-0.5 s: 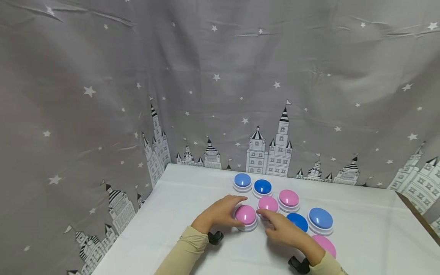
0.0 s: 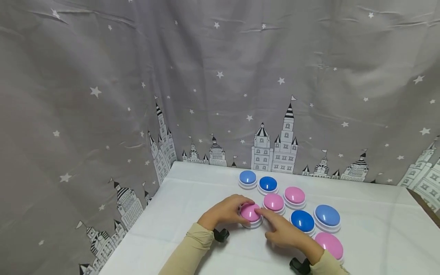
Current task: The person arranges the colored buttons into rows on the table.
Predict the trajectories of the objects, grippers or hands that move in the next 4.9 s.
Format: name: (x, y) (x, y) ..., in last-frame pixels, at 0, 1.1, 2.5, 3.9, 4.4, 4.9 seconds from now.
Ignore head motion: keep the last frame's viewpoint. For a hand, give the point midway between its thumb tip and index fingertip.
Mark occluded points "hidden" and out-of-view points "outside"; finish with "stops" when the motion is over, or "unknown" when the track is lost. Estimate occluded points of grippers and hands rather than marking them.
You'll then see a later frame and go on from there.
pink button: (250, 215) (231, 249) stops
pink button: (274, 203) (274, 203) (274, 203) (263, 203) (241, 215) (234, 219)
left hand: (244, 214) (224, 247) (249, 205) (251, 201) (230, 211) (223, 217)
right hand: (252, 221) (237, 257) (270, 205) (261, 206) (244, 222) (239, 229)

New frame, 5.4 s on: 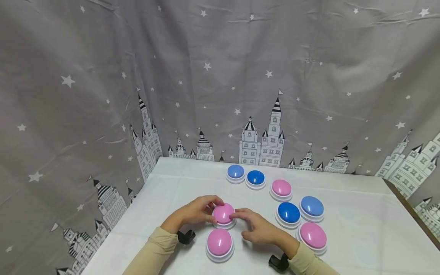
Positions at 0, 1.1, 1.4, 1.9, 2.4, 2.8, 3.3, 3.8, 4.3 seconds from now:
dark blue button: (288, 215) (288, 215) (288, 215) (290, 216) (286, 216) (269, 223) (251, 241) (250, 248) (250, 250)
left hand: (212, 213) (253, 208) (269, 211) (278, 215) (274, 214) (256, 221) (239, 238) (238, 246) (238, 247)
right hand: (228, 225) (284, 206) (285, 212) (282, 214) (280, 214) (269, 225) (255, 244) (255, 252) (255, 254)

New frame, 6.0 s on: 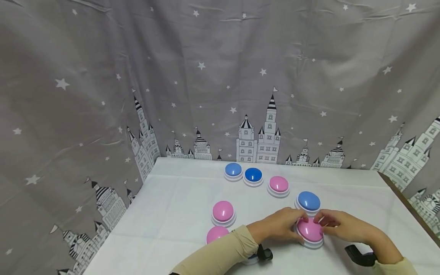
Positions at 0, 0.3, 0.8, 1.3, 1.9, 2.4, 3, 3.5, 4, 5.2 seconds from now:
pink button: (310, 231) (306, 227) (279, 220) (255, 217) (248, 216) (249, 216) stops
pink button: (278, 186) (278, 186) (278, 186) (278, 186) (278, 186) (278, 186) (278, 186) (279, 186) (280, 187) (281, 242)
left hand: (297, 230) (293, 226) (266, 217) (242, 214) (236, 215) (236, 215) (256, 195) (267, 187) (268, 187) (270, 243)
right hand: (307, 225) (304, 221) (278, 216) (255, 216) (249, 218) (249, 219) (273, 191) (278, 186) (276, 187) (283, 245)

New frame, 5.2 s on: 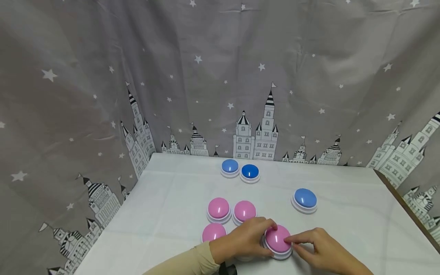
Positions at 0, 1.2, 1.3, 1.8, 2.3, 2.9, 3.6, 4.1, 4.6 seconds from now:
light blue button: (305, 199) (305, 199) (305, 199) (305, 199) (306, 201) (306, 201) (283, 210) (275, 216) (274, 216)
left hand: (266, 241) (264, 245) (265, 245) (283, 215) (291, 198) (293, 199) (269, 208) (261, 215) (260, 215)
right hand: (280, 243) (278, 247) (279, 246) (294, 217) (305, 202) (302, 201) (281, 211) (273, 217) (272, 218)

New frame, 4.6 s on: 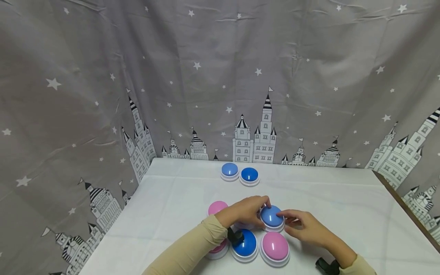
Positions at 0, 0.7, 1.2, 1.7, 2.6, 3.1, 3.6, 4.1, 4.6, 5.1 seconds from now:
dark blue button: (250, 176) (250, 176) (249, 176) (251, 176) (288, 203) (304, 230) (307, 245) (309, 252) stops
left hand: (259, 217) (245, 187) (237, 177) (238, 175) (275, 202) (289, 230) (291, 245) (293, 252) (292, 251) (258, 200)
right hand: (271, 220) (262, 198) (250, 178) (248, 176) (285, 205) (302, 234) (305, 249) (307, 255) (305, 256) (270, 207)

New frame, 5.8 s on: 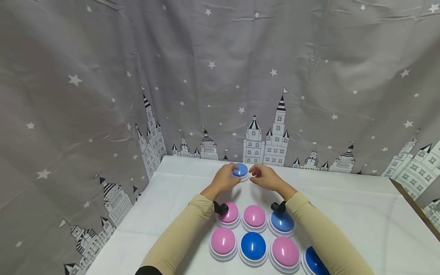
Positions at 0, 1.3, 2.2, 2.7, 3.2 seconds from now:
light blue button: (240, 171) (266, 179) (314, 222) (316, 226) (314, 227)
left hand: (231, 173) (255, 180) (298, 220) (298, 225) (297, 226)
right hand: (242, 176) (262, 181) (311, 225) (312, 229) (311, 230)

